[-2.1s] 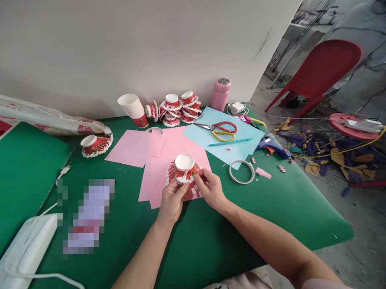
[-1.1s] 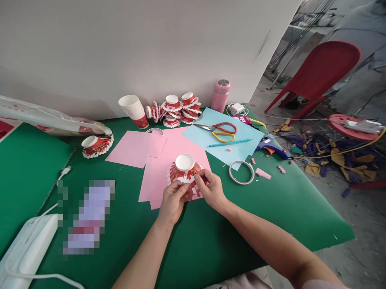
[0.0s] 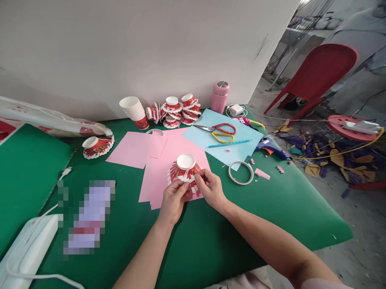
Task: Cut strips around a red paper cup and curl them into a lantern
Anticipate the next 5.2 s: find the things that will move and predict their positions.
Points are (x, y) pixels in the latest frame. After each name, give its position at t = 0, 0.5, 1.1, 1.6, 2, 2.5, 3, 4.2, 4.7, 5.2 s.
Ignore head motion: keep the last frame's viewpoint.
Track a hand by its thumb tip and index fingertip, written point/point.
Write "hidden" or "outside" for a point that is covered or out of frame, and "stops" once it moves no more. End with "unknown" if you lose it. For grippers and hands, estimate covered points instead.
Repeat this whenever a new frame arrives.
red paper cup cut into strips: (185, 171) (182, 170) (177, 168) (185, 168) (187, 166) (187, 166) (190, 164) (179, 175) (179, 172) (179, 177)
left hand: (189, 182)/(188, 181) (183, 179)/(182, 184) (179, 179)/(180, 184) (188, 183)/(189, 182) (185, 181)/(186, 181) (184, 182)/(185, 186) (185, 186)/(185, 193) (189, 190)/(190, 194) (184, 184)/(188, 188) (186, 185)/(188, 179)
right hand: (196, 175)/(197, 182) (197, 175)/(197, 183) (186, 183)/(185, 187) (190, 177)/(193, 184) (192, 177)/(194, 184) (191, 180)/(192, 185) (194, 174)/(199, 182) (186, 186)/(187, 192) (191, 177)/(192, 186) (190, 182)/(189, 189)

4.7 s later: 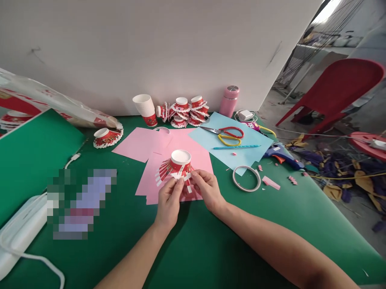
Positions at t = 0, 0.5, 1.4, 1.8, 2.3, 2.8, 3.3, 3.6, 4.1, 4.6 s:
red paper cup cut into strips: (179, 167) (178, 172) (170, 168) (179, 169) (183, 171) (171, 167) (174, 169) stops
left hand: (183, 179)/(186, 186) (185, 181)/(187, 176) (176, 174)/(178, 170) (185, 181)/(189, 177) (184, 180)/(188, 174) (172, 173)/(173, 169) (175, 175)/(177, 171) (177, 175)/(179, 172) (181, 178)/(184, 174) (177, 176)/(177, 173)
right hand: (191, 172)/(191, 184) (189, 178)/(187, 186) (189, 186)/(186, 181) (189, 181)/(188, 182) (191, 179)/(191, 184) (189, 188)/(182, 179) (186, 184)/(184, 185) (191, 176)/(191, 180) (191, 177)/(191, 182) (185, 187)/(179, 190)

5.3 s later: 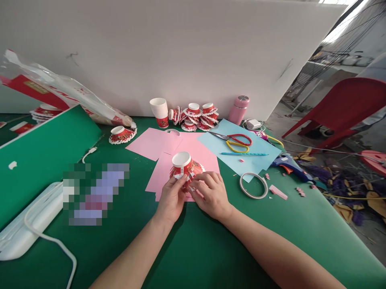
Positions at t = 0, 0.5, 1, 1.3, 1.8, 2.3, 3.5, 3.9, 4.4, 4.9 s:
red paper cup cut into strips: (183, 168) (180, 170) (181, 171) (182, 170) (181, 170) (182, 171) (185, 171) (188, 172) (196, 167) (196, 168)
left hand: (188, 175)/(187, 175) (187, 173)/(194, 174) (189, 176)/(192, 180) (189, 177)/(189, 185) (190, 178)/(191, 183) (191, 179)/(193, 184) (194, 180)/(195, 175) (195, 182)/(196, 177) (198, 181)/(198, 184) (197, 181)/(197, 184)
right hand: (192, 186)/(191, 185) (194, 185)/(192, 185) (193, 187)/(191, 186) (192, 188)/(190, 188) (191, 190)/(189, 190) (196, 182)/(193, 183) (198, 175)/(197, 182) (197, 178)/(198, 185) (202, 173)/(202, 182) (201, 175)/(201, 184)

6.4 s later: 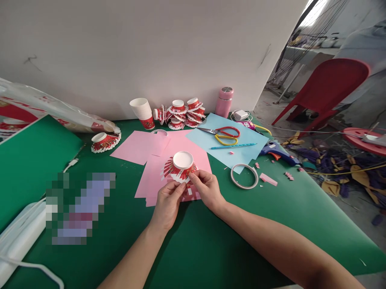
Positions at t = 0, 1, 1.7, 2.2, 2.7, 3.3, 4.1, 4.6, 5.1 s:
red paper cup cut into strips: (182, 168) (178, 171) (166, 168) (171, 170) (170, 171) (172, 169) (178, 171) (180, 169) (183, 167)
left hand: (187, 183)/(187, 185) (184, 181)/(184, 177) (172, 174)/(172, 170) (179, 177)/(178, 172) (178, 176)/(176, 171) (176, 176)/(176, 175) (183, 183)/(183, 178) (189, 184)/(190, 186) (184, 182)/(185, 189)
right hand: (188, 173)/(191, 184) (186, 178)/(187, 186) (186, 182)/(181, 179) (189, 177)/(188, 179) (183, 187)/(180, 187) (179, 195)/(177, 190) (184, 180)/(187, 188) (189, 174)/(193, 183) (189, 175)/(191, 183)

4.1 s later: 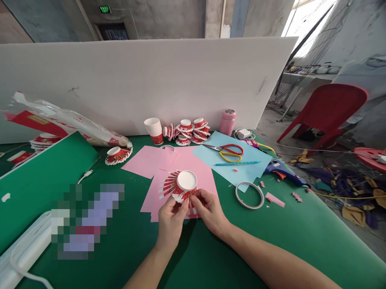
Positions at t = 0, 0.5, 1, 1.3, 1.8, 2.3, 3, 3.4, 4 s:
left hand: (189, 198)/(189, 193) (194, 200)/(195, 202) (190, 197)/(190, 205) (189, 197)/(191, 200) (190, 197)/(192, 196) (188, 195)/(189, 194) (187, 195)/(189, 194) (184, 192)/(188, 196) (184, 193)/(186, 193)

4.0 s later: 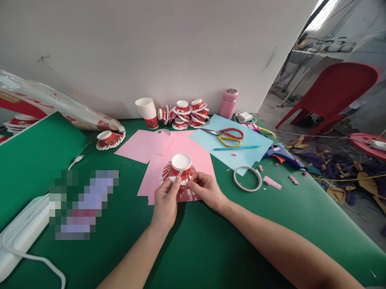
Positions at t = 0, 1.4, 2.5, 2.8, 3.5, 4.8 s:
red paper cup cut into strips: (180, 170) (183, 167) (175, 173) (176, 174) (177, 174) (168, 174)
right hand: (185, 182)/(189, 185) (187, 179)/(190, 184) (185, 184)/(188, 189) (186, 181)/(189, 187) (186, 181)/(190, 185) (182, 192)/(181, 191)

